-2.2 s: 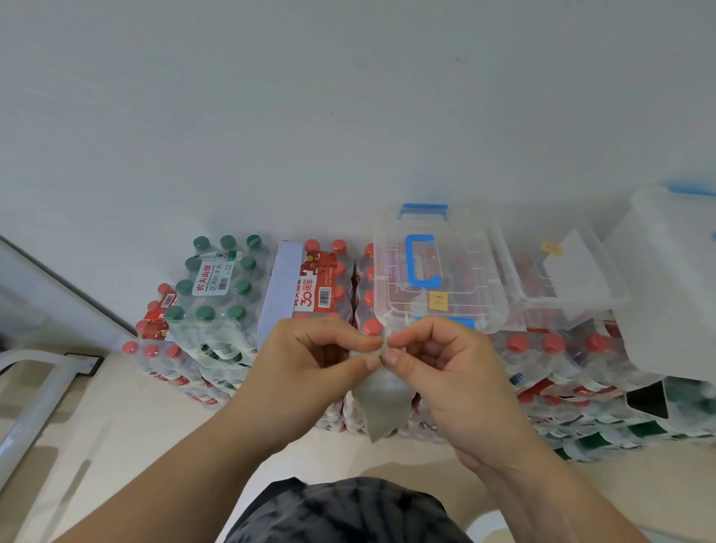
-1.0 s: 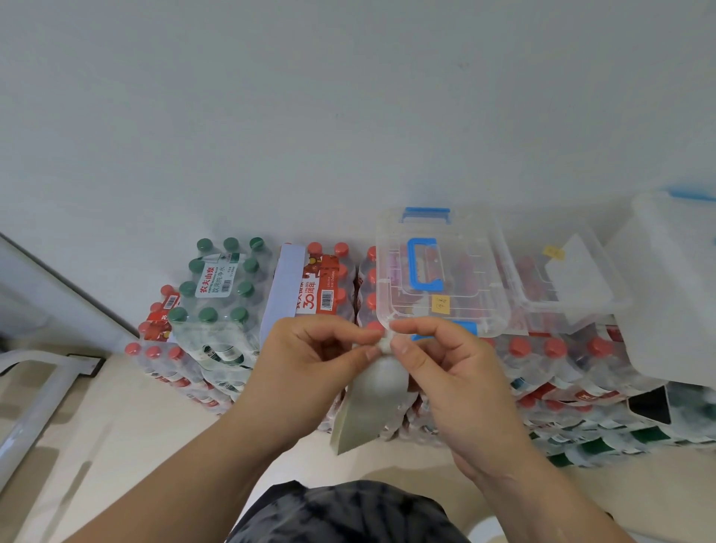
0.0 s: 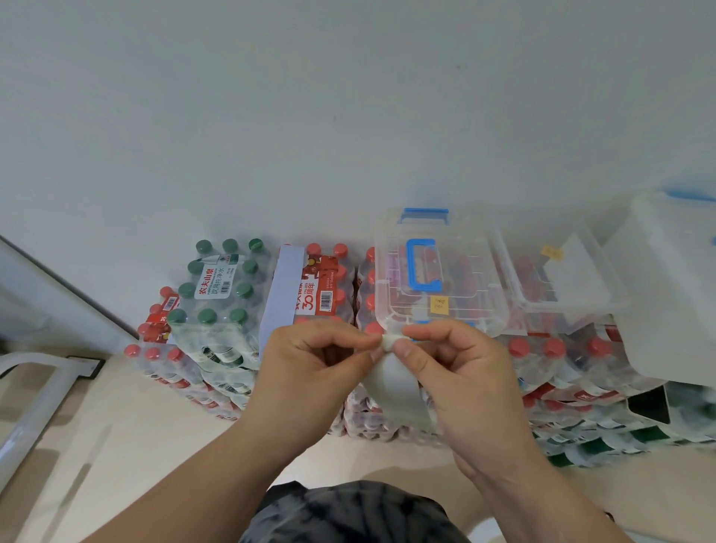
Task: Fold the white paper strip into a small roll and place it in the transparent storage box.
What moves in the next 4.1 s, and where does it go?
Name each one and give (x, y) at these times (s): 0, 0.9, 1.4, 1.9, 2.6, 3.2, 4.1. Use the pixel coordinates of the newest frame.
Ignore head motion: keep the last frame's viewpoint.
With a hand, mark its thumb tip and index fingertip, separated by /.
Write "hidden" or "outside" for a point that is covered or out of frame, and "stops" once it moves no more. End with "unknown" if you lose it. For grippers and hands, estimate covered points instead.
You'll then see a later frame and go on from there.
white paper strip: (395, 383) (389, 383) (382, 372) (384, 369) (382, 354) (403, 387) (390, 357)
left hand: (381, 350)/(384, 342) (384, 343)/(388, 326) (374, 327)/(380, 315) (378, 322)/(382, 310) (376, 321)/(377, 308) (389, 344)/(386, 340) (386, 328)/(389, 310)
right hand: (399, 345)/(398, 329) (401, 343)/(405, 345) (384, 355)/(399, 310) (384, 358)/(406, 316) (387, 351)/(398, 361) (409, 328)/(399, 329) (406, 323)/(406, 310)

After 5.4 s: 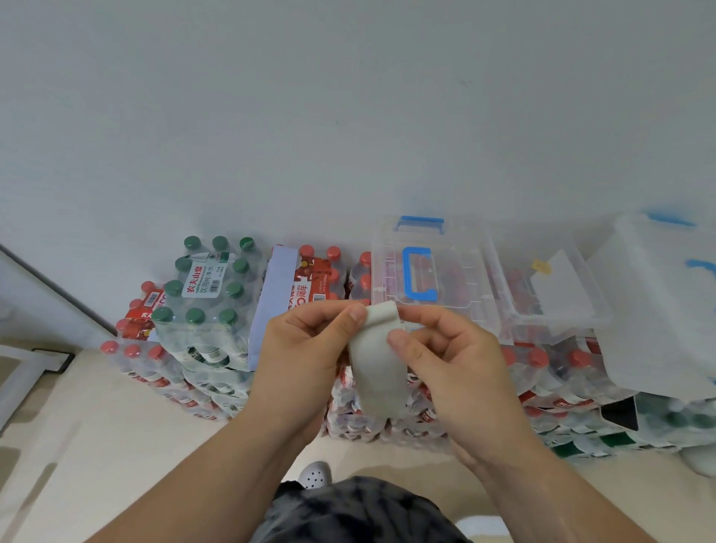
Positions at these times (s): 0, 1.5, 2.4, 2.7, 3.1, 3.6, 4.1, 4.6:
white paper strip: (377, 358) (366, 389) (373, 388) (372, 385) (380, 390) (382, 388) (397, 378) (395, 369)
left hand: (359, 310)/(370, 312) (361, 365)/(366, 345) (368, 355)/(370, 330) (369, 359)/(375, 335) (383, 364)/(382, 338) (385, 359)/(385, 332) (392, 349)/(391, 325) (388, 356)/(387, 330)
right hand: (387, 339)/(393, 307) (380, 356)/(384, 350) (388, 352)/(388, 353) (386, 356)/(388, 358) (394, 352)/(399, 336) (412, 347)/(407, 327) (417, 352)/(418, 331) (413, 343)/(418, 334)

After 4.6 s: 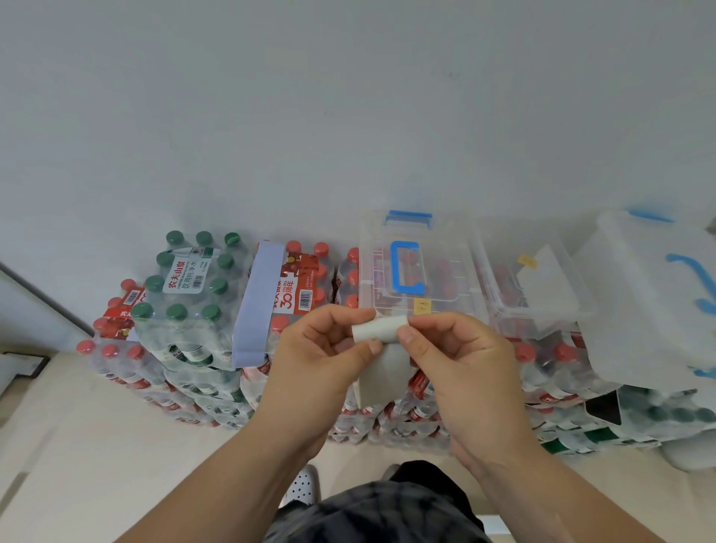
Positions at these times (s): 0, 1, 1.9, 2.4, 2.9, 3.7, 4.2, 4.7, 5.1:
white paper strip: (383, 358) (393, 370) (394, 360) (395, 351) (398, 347) (404, 344) (417, 310) (517, 261) (581, 296)
left hand: (376, 346)/(375, 319) (383, 339)/(386, 315) (390, 338)/(388, 320) (385, 336)/(392, 317) (389, 347)/(392, 319) (393, 337)/(399, 320) (424, 324)/(423, 298) (524, 274)/(531, 249) (538, 284)/(563, 265)
right hand: (402, 331)/(406, 322) (403, 340)/(405, 313) (415, 331)/(415, 297) (413, 350)/(412, 320) (417, 341)/(413, 315) (425, 346)/(419, 318) (429, 322)/(432, 293) (520, 270)/(529, 255) (573, 305)/(593, 278)

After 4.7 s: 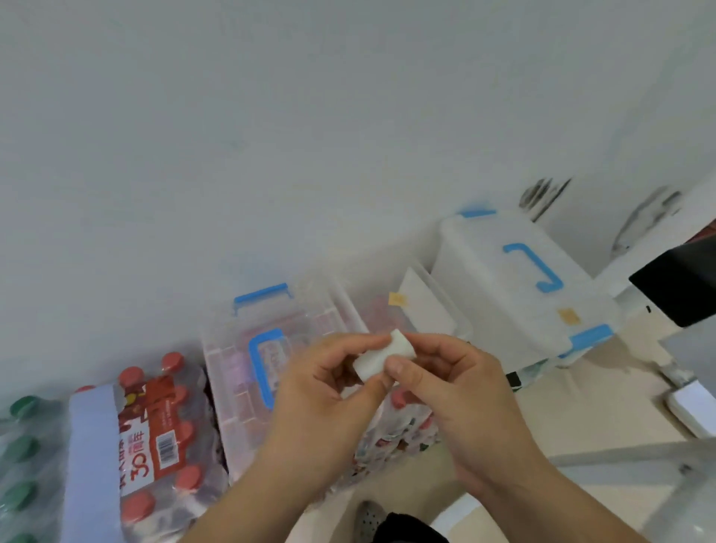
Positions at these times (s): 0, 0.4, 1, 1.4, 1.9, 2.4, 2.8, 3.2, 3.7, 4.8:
white paper strip: (383, 355) (452, 343) (445, 363) (427, 368) (432, 366) (446, 365) (438, 371) (437, 368) (437, 363) (452, 332)
clear plastic lid with yellow sticker: (399, 306) (399, 306) (399, 306) (406, 303) (414, 299) (414, 291) (409, 292) (406, 291) (407, 287) (341, 281)
left hand: (395, 370)/(391, 340) (415, 341)/(429, 316) (406, 382)/(413, 355) (380, 382)/(397, 362) (398, 355)/(400, 343) (410, 336)/(404, 322) (406, 332)/(409, 322) (402, 322)/(408, 313) (412, 302)/(415, 297) (314, 307)/(326, 290)
right hand: (389, 364)/(393, 338) (453, 351)/(459, 320) (442, 364)/(457, 345) (422, 371)/(437, 356) (427, 372)/(440, 359) (437, 372)/(448, 354) (432, 379)/(441, 360) (429, 379)/(438, 359) (433, 372)/(442, 357) (447, 331)/(459, 307)

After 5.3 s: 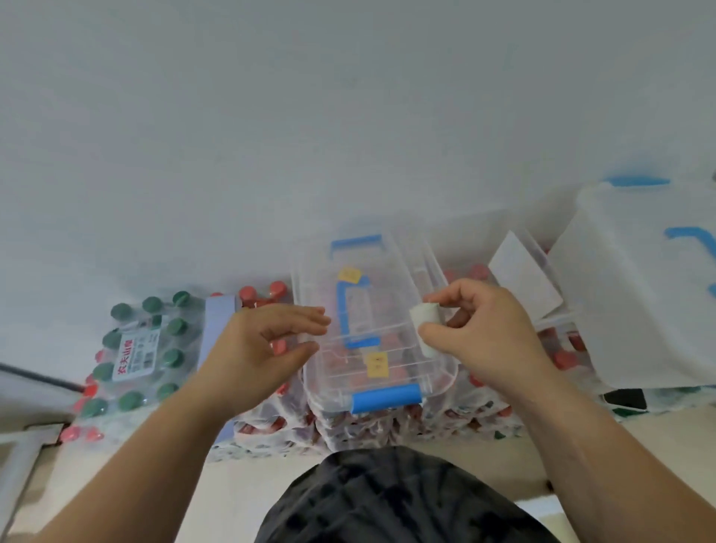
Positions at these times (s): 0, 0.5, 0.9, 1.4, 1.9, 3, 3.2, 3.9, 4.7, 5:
white paper strip: (427, 325) (435, 304) (483, 264) (453, 277) (439, 274) (450, 278) stops
clear plastic lid with yellow sticker: (354, 284) (352, 280) (378, 283) (370, 277) (365, 281) (368, 272) (358, 268) (363, 268) (500, 265) (498, 267)
left hand: (314, 347)/(324, 332) (342, 303)/(343, 291) (447, 271)/(423, 231) (459, 289)/(427, 225) (459, 284)/(427, 224) (430, 266)/(392, 213) (376, 279)/(336, 225) (363, 290)/(332, 234) (499, 317)/(462, 266) (489, 320)/(454, 255)
right hand: (420, 328)/(429, 307) (427, 307)/(437, 293) (477, 261)/(486, 247) (443, 271)/(458, 269) (432, 275)/(444, 272) (462, 231)/(453, 232) (408, 245)/(414, 234) (377, 265)/(411, 242) (497, 268)/(523, 237) (493, 271)/(515, 240)

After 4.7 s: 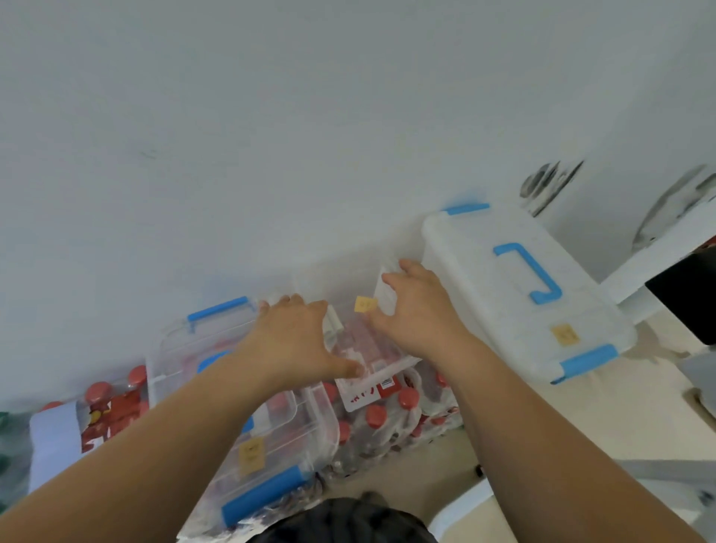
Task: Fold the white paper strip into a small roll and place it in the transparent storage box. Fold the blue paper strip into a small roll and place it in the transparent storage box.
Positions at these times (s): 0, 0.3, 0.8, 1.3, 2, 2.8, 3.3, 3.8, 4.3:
blue paper strip: (55, 446) (55, 446) (55, 446) (55, 446) (55, 446) (55, 446) (55, 446) (66, 503) (37, 513)
clear plastic lid with yellow sticker: (364, 311) (365, 312) (365, 315) (366, 328) stops
left hand: (369, 368)/(333, 315) (364, 369)/(326, 303) (362, 373)/(323, 291) (358, 382)/(327, 281) (355, 393)/(326, 290) (295, 347)/(260, 272) (33, 429)/(20, 380) (32, 437)/(40, 417) (4, 439)/(21, 432)
right hand: (365, 312)/(386, 273) (362, 315)/(381, 276) (362, 316)/(382, 272) (363, 333)/(386, 283) (339, 319)/(369, 265) (292, 306)/(314, 260) (15, 421)/(47, 361) (57, 450)/(68, 408) (19, 448)/(34, 430)

